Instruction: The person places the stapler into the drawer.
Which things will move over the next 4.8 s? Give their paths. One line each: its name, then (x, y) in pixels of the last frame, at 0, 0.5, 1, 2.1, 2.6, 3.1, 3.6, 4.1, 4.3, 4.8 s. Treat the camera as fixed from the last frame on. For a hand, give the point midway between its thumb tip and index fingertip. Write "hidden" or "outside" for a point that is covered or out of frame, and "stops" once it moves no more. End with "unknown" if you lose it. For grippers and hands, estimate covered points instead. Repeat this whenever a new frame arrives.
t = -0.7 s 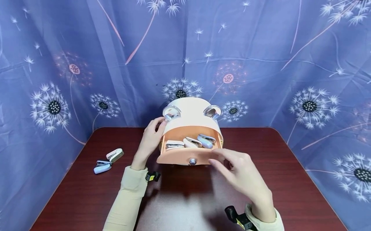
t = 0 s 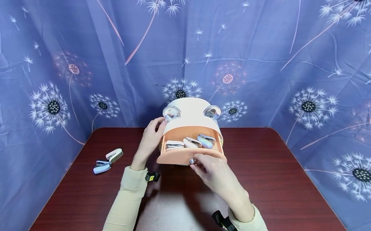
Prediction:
peach drawer with silver knob: (192, 156) (192, 152) (191, 148) (191, 142) (191, 139) (191, 137) stops
right hand: (194, 165) (194, 159) (193, 155) (192, 147) (193, 144) (193, 142) (192, 140) (192, 140) (194, 141) (209, 136)

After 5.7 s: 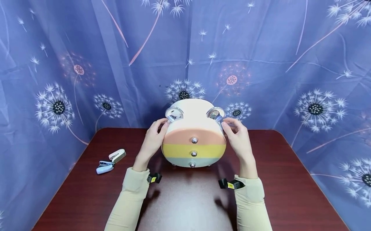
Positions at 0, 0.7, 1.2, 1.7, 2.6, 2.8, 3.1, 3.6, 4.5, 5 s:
left hand: (170, 121) (170, 122) (170, 122) (170, 122) (175, 138) (183, 144) (191, 151) (196, 158) stops

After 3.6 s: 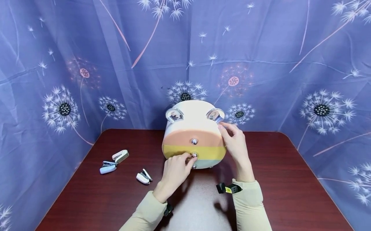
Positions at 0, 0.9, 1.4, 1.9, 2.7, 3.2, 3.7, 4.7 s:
yellow drawer with silver knob: (194, 153) (195, 152) (195, 152) (195, 153) (195, 160) (196, 165) (195, 170) (193, 169)
left hand: (196, 159) (196, 158) (196, 158) (195, 159) (195, 170) (196, 177) (195, 183) (163, 184)

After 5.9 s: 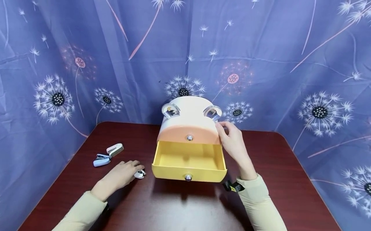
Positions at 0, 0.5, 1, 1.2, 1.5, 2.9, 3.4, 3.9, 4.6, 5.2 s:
white mini stapler: (140, 174) (137, 173) (136, 173) (132, 165) (131, 152) (205, 161) (205, 165) stops
left hand: (140, 172) (137, 172) (137, 173) (132, 166) (132, 154) (206, 160) (209, 167) (209, 166) (205, 162) (160, 160)

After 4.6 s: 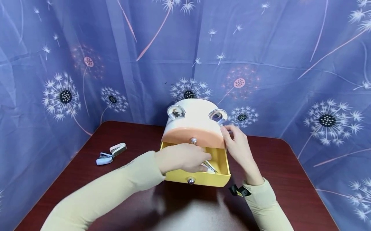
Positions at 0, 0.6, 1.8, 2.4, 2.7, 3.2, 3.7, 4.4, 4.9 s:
light blue mini stapler: (104, 159) (104, 159) (107, 160) (107, 160) (107, 161) (109, 157) (120, 151) (145, 148) (168, 150)
left hand: (209, 165) (164, 161) (112, 161) (108, 160) (108, 162) (113, 158) (123, 151) (148, 148) (171, 150)

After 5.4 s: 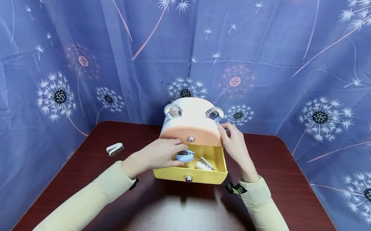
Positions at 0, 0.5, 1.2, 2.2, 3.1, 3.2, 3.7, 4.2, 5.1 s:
white and olive mini stapler: (115, 149) (115, 149) (115, 149) (115, 149) (115, 149) (118, 148) (118, 148) (118, 148) (122, 144)
left hand: (187, 158) (186, 163) (188, 161) (155, 150) (121, 148) (122, 148) (120, 149) (117, 153) (124, 145)

